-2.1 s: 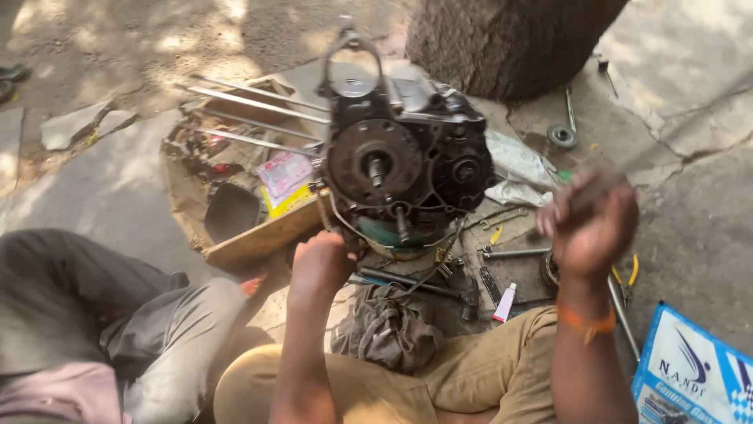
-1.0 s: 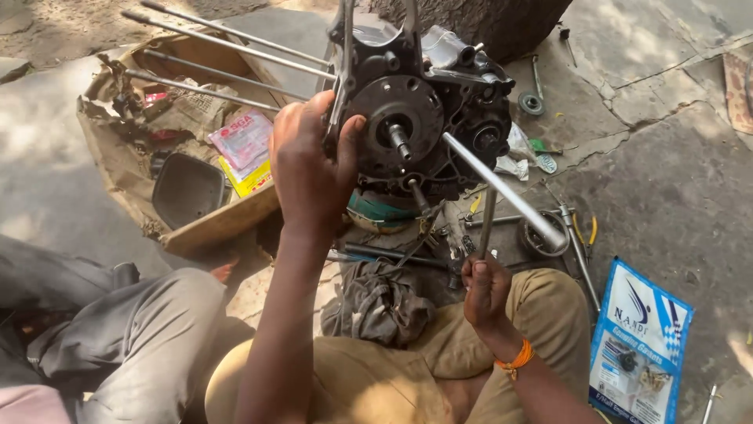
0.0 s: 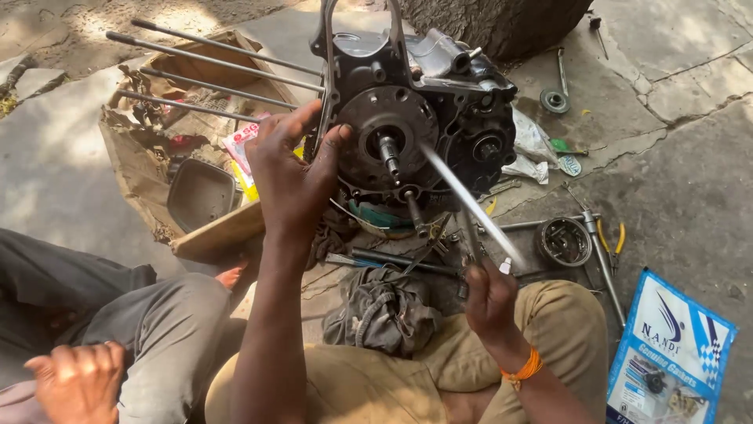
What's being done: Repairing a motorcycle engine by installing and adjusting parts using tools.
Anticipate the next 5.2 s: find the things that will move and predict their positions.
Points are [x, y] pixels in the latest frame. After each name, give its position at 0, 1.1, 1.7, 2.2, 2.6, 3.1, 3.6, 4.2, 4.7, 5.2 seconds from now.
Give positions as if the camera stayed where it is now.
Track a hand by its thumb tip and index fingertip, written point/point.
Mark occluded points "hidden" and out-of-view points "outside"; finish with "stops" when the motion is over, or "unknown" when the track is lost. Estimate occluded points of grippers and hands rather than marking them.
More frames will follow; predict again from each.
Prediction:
steel T-handle socket wrench: [466, 226] [420, 204] [426, 202] [492, 221] [468, 225] [486, 252] [434, 250] [423, 259] [447, 214] [477, 235]
left hand: [344, 133]/[321, 105] [353, 181]/[327, 98] [351, 181]/[320, 99] [356, 155]/[326, 105] [357, 155]/[328, 104] [354, 156]/[325, 106] [344, 148]/[322, 107] [345, 147]/[326, 107] [340, 143]/[314, 106] [325, 132]/[293, 90]
right hand: [476, 271]/[466, 283] [432, 261]/[432, 270] [432, 256]/[437, 273] [485, 269]/[478, 279] [475, 268]/[470, 276] [478, 271]/[475, 287] [445, 285]/[444, 288] [435, 273]/[441, 275] [458, 254]/[455, 260] [528, 213]/[517, 227]

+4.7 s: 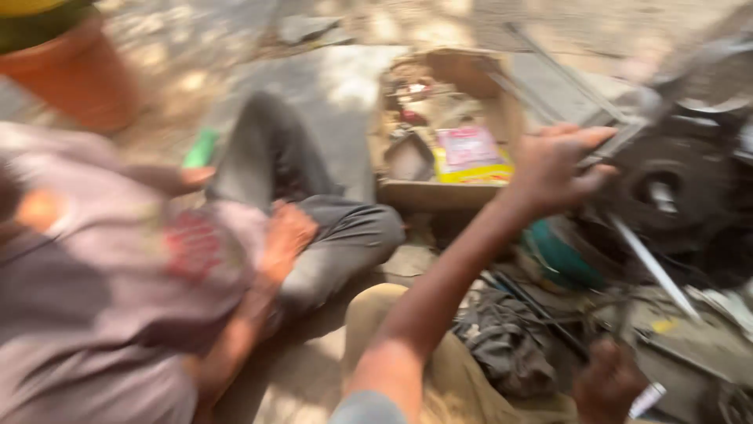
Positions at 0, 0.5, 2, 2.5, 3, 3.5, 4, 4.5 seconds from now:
steel T-handle socket wrench: [624, 300] [623, 344] [659, 319] [738, 378] [675, 267] [674, 315] [678, 326] [592, 301]
left hand: [609, 170]/[610, 128] [603, 154]/[601, 107] [618, 175]/[625, 135] [622, 178]/[628, 137] [616, 178]/[620, 138] [618, 178]/[622, 139] [617, 177]/[620, 138] [610, 176]/[617, 140]
right hand: [611, 343]/[597, 346] [709, 364]/[680, 368] [636, 367]/[609, 374] [686, 364]/[651, 363] [666, 326]/[642, 331] [667, 365]/[642, 369] [662, 368]/[637, 377] [611, 344]/[602, 351]

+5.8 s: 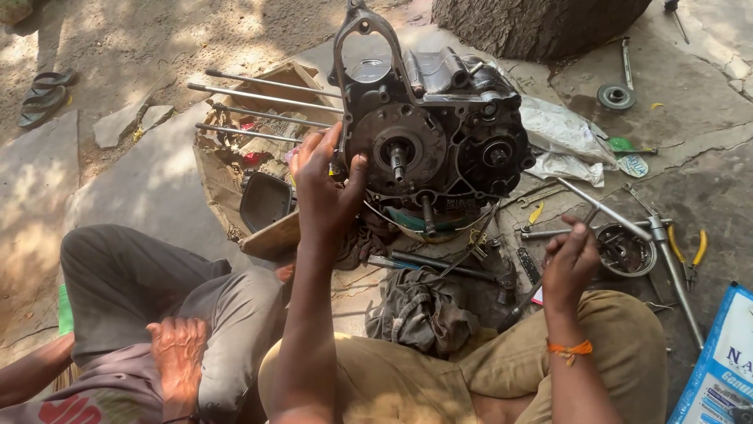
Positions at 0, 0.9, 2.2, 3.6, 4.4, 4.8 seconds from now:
steel T-handle socket wrench: [573, 245] [552, 245] stops
grey cloth rag: [421, 311] [421, 311] [462, 281] [428, 306] [461, 317] [485, 308]
left hand: [360, 160]/[340, 126] [334, 140]/[315, 123] [373, 221]/[351, 207] [426, 274]/[423, 271] [472, 315]/[475, 300] [510, 330]/[500, 305]
right hand: [577, 225]/[558, 220] [501, 234]/[508, 226] [450, 266]/[448, 258] [480, 299]/[479, 293] [646, 276]/[648, 268] [618, 284]/[622, 281]

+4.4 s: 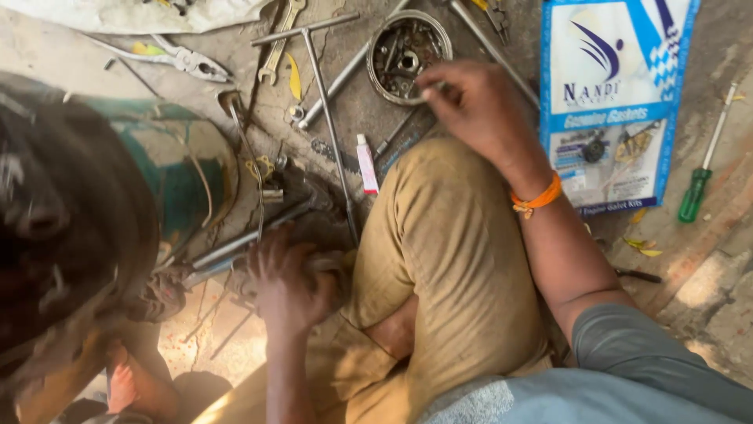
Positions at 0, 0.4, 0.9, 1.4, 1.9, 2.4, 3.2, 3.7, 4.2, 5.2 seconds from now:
grey cloth rag: [304, 277] [317, 254] [310, 263] [308, 274] [298, 286] [292, 297] [297, 314] [301, 318] [322, 313] [328, 267]
round metal rotor cup holding bolts: [409, 58] [409, 58] [409, 58] [409, 58] [409, 58] [409, 58] [409, 58] [444, 81] [371, 79] [371, 79]
small metal screw: hidden hidden hidden hidden hidden [468, 66] [512, 29] hidden hidden hidden
left hand: [312, 266]/[306, 246] [353, 251]/[332, 230] [347, 243]/[326, 221] [348, 244]/[326, 225] [345, 247]/[325, 226] [343, 247]/[323, 231] [346, 249]/[326, 233] [345, 246]/[329, 233] [347, 241]/[331, 230] [330, 248]/[297, 231]
right hand: [426, 91]/[425, 77] [420, 109]/[423, 100] [432, 106]/[428, 104] [409, 125]/[411, 113] [548, 40]/[536, 49] [483, 67]/[476, 56] [518, 37]/[520, 30] [488, 67]/[497, 77] [463, 123]/[470, 126] [466, 95]/[465, 94]

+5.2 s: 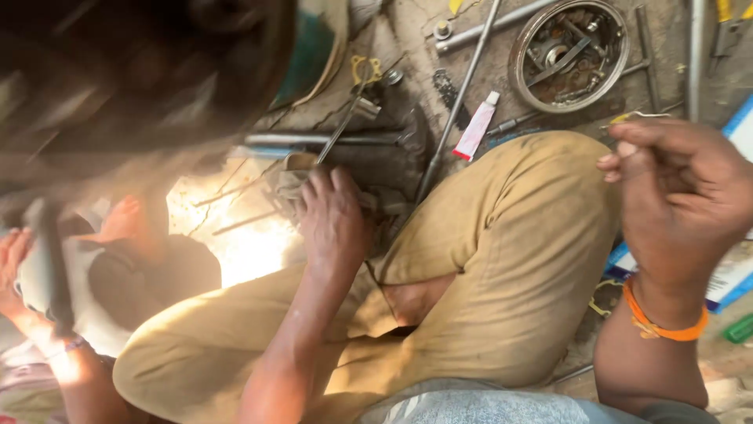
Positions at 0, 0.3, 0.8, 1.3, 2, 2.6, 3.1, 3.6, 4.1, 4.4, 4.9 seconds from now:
grey cloth rag: [329, 206] [303, 213] [285, 266] [242, 209] stops
green-handled screwdriver: [740, 330] [740, 330] [740, 330] [740, 330] outside [484, 308] [358, 349] outside outside outside outside
small metal screw: hidden hidden hidden hidden [271, 197] [255, 207] [237, 217] [161, 224] [12, 121] [5, 109] outside
left hand: [364, 208]/[338, 177] [250, 213]/[255, 210] [243, 234]/[239, 247] [334, 276]/[332, 248] [280, 202]/[279, 193] [243, 199]/[260, 177] [211, 221]/[236, 189] [133, 232]/[152, 207] [14, 146]/[75, 132] [26, 140]/[83, 130] [41, 229]/[88, 176]
right hand: [634, 141]/[634, 139] [565, 183]/[557, 176] [458, 236]/[470, 220] [348, 254]/[347, 239] outside [527, 270]/[539, 247] [424, 305]/[424, 283] [365, 345]/[368, 326] [190, 418]/[148, 420] outside outside

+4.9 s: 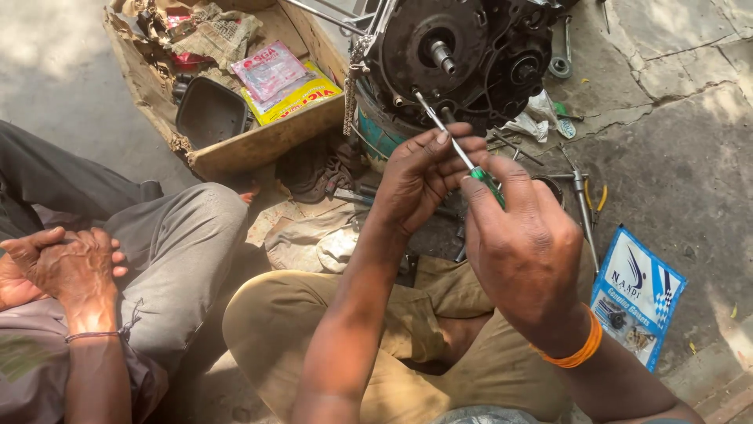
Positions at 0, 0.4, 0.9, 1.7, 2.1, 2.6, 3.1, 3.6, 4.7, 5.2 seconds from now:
green-handled screwdriver: [474, 172] [458, 172] [465, 167] [455, 173] [444, 171] [442, 165] [432, 167] [537, 143] [508, 278] [480, 326]
small metal screw: [418, 94] [415, 89] [408, 92] [404, 83] [394, 88] [404, 84] [397, 91] hidden hidden hidden
left hand: [440, 133]/[465, 127] [437, 124]/[448, 132] [482, 161]/[489, 151] [480, 150]/[482, 140] [473, 152]/[473, 143] [465, 144]/[480, 131] [456, 161]/[484, 146] [423, 128]/[442, 127] [477, 241]/[469, 276] [499, 336]/[480, 361]
right hand: [479, 198]/[472, 173] [488, 265]/[479, 231] [491, 225]/[532, 200] [488, 225]/[515, 207] [482, 226]/[504, 195] [490, 218]/[518, 224] [470, 225]/[491, 191] [440, 212]/[465, 177] [630, 242]/[626, 253] [609, 235]/[611, 238]

